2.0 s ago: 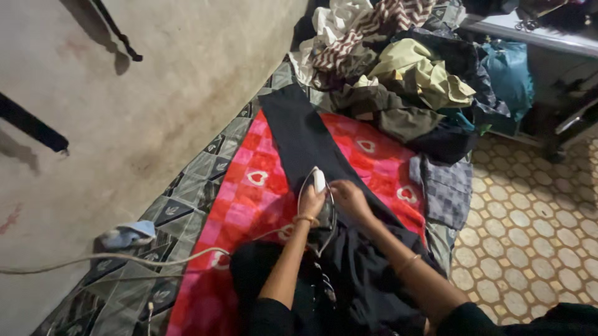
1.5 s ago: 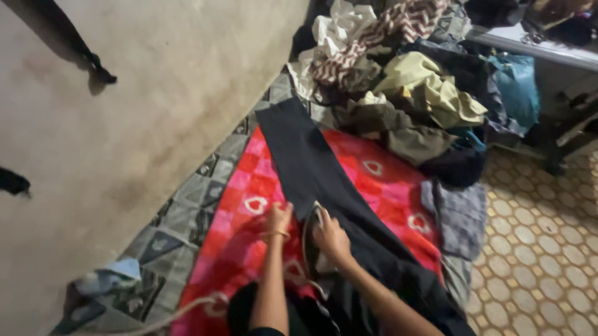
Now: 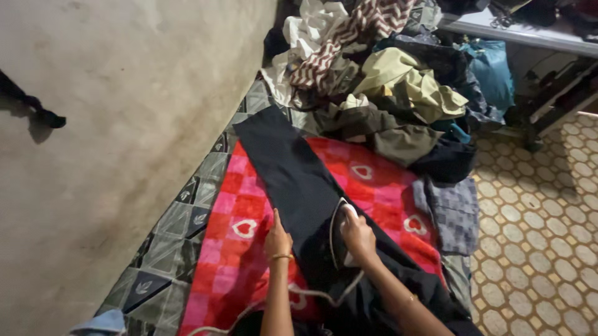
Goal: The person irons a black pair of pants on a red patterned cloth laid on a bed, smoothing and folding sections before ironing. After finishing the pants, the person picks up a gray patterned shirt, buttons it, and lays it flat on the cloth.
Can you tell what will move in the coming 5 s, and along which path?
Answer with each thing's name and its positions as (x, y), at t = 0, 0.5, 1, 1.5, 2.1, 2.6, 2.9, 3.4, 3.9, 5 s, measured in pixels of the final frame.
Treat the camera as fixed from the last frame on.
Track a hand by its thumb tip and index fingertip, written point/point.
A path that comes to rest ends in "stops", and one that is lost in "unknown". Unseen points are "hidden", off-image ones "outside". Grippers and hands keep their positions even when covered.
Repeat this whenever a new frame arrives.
corded clothes iron with white handle: (347, 233) (362, 236) (365, 211) (329, 198) (317, 187) (302, 185) (296, 169) (281, 171) (271, 172) (328, 210)
left hand: (284, 233)/(274, 209) (284, 232)/(280, 216) (288, 232)/(281, 217) (294, 231)/(281, 217) (288, 216)/(279, 212) (271, 209)/(258, 204) (270, 210)/(258, 204) (268, 210)/(255, 205) (267, 209)/(255, 204) (270, 210)/(263, 206)
right hand: (346, 221)/(344, 208) (363, 224)/(365, 209) (366, 200)/(370, 187) (328, 191)/(329, 175) (315, 175)/(314, 162) (301, 174)/(299, 160) (293, 157)/(290, 144) (277, 160)/(275, 147) (265, 161)/(262, 148) (330, 201)/(330, 185)

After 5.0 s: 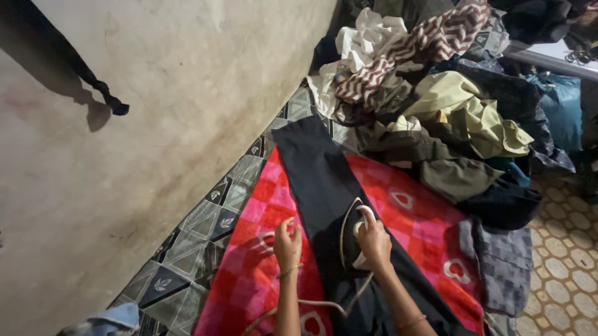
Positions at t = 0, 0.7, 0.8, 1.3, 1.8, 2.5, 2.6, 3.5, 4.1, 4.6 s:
corded clothes iron with white handle: (358, 235) (380, 241) (381, 225) (386, 265) (433, 272) (479, 280) (481, 278) (372, 267) (365, 240) (348, 203)
black pants: (340, 238) (340, 238) (340, 238) (340, 238) (357, 269) (353, 252) (353, 254) (363, 291) stops
left hand: (297, 225)/(291, 219) (316, 240)/(293, 225) (318, 242)/(296, 225) (327, 252)/(295, 224) (341, 285)/(307, 254) (382, 285)/(364, 261) (382, 286)/(376, 266) (326, 255)/(300, 231) (313, 237)/(289, 222) (315, 238)/(297, 220)
right hand: (361, 227)/(363, 209) (384, 228)/(387, 214) (385, 212)/(388, 200) (390, 252)/(391, 232) (444, 255)/(443, 235) (491, 262)/(487, 234) (493, 260)/(490, 233) (371, 253)/(365, 228) (363, 229)/(365, 210) (346, 190)/(348, 175)

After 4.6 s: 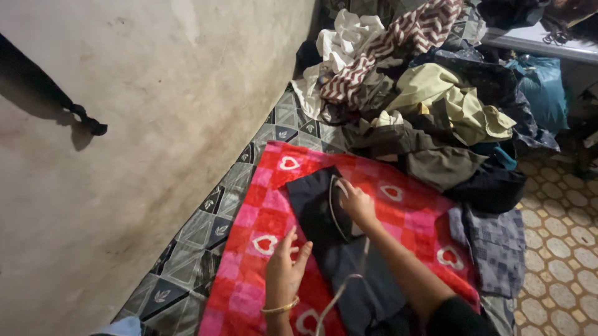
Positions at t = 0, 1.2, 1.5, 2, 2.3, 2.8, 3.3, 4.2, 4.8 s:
corded clothes iron with white handle: (345, 207) (324, 217) (329, 241) (323, 251) (317, 237) (332, 267) (331, 241) (346, 205) (365, 211)
left hand: (310, 245)/(292, 229) (281, 238)/(259, 227) (300, 241)/(272, 231) (298, 254)/(271, 249) (299, 246)/(274, 241) (304, 248)/(281, 242) (309, 252)/(285, 242) (312, 257)/(290, 247) (317, 257)/(296, 247)
right hand: (341, 194)/(342, 179) (321, 202)/(320, 186) (326, 229)/(322, 212) (322, 240)/(315, 222) (315, 226)/(313, 207) (332, 256)/(328, 235) (331, 226)/(329, 207) (346, 188)/(348, 172) (367, 195)/(371, 180)

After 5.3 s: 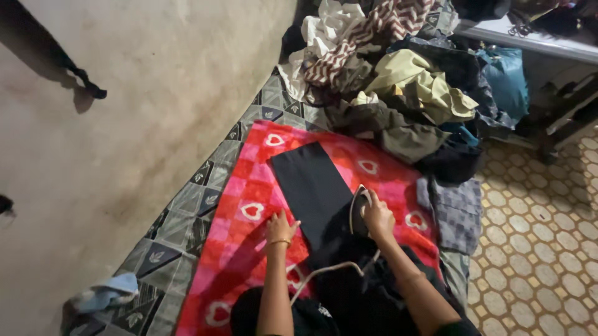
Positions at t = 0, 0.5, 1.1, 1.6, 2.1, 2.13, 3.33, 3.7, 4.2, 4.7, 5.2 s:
corded clothes iron with white handle: (363, 212) (383, 229) (279, 206) (199, 260) (199, 258) (198, 257) (203, 264) stops
black pants: (349, 250) (349, 250) (349, 250) (349, 250) (350, 255) (350, 255) (356, 257) (354, 253) (353, 251) (347, 215) (342, 246)
left hand: (300, 222)/(283, 211) (310, 233)/(294, 225) (305, 208)/(290, 199) (233, 256)/(215, 255) (236, 258)/(221, 259) (236, 260)/(221, 261) (362, 288)/(343, 287) outside/(406, 335) outside/(400, 334) (322, 119)/(321, 123) (318, 242)/(294, 224)
right hand: (366, 204)/(370, 189) (382, 216)/(386, 201) (302, 217)/(306, 192) (330, 227)/(320, 210) (386, 266)/(388, 261) (393, 272)/(395, 268) (387, 238)/(379, 233) (381, 224)/(380, 229) (387, 232)/(373, 221) (391, 185)/(378, 184) (386, 241)/(382, 232)

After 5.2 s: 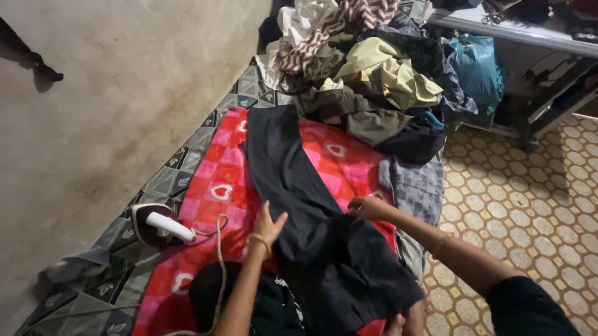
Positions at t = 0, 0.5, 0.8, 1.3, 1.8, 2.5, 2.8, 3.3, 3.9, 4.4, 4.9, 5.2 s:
black pants: (313, 222) (316, 224) (315, 225) (315, 223) (321, 216) (325, 218) (325, 217) (324, 219) (324, 219) (320, 204) (332, 243) (330, 234)
left hand: (286, 215)/(265, 200) (293, 231)/(271, 220) (301, 256)/(276, 233) (299, 239)/(277, 221) (274, 196)/(268, 193) (313, 229)/(311, 208) (310, 246)/(307, 223) (314, 255)/(316, 236) (318, 320)/(339, 298) (336, 278)/(337, 255) outside (325, 243)/(327, 230)
right hand: (348, 213)/(347, 206) (352, 232)/(348, 215) (385, 265)/(359, 249) (341, 216)/(350, 209) (346, 165)/(346, 150) (373, 235)/(366, 222) (375, 237)/(368, 228) (380, 256)/(379, 244) (402, 289)/(382, 264) (403, 263)/(397, 251) (478, 330)/(452, 317) (396, 253)/(381, 241)

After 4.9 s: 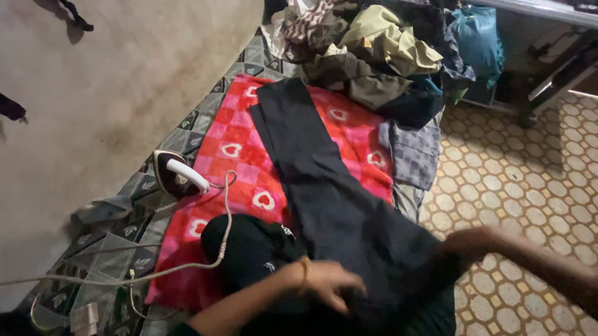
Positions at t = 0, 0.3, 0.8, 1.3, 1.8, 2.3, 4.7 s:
black pants: (332, 205) (330, 202) (330, 202) (323, 199) (326, 197) (322, 187) (322, 187)
left hand: (343, 317)/(363, 296) (324, 196)/(326, 185) (263, 123)/(259, 129) (261, 119)/(259, 124) (259, 106)/(251, 110) (243, 96)/(236, 95) (249, 185)/(227, 181)
right hand: (462, 270)/(440, 262) (391, 209)/(377, 199) (322, 125)/(326, 121) (305, 107)/(308, 106) (307, 94)/(307, 95) (315, 85)/(309, 85) (337, 196)/(339, 178)

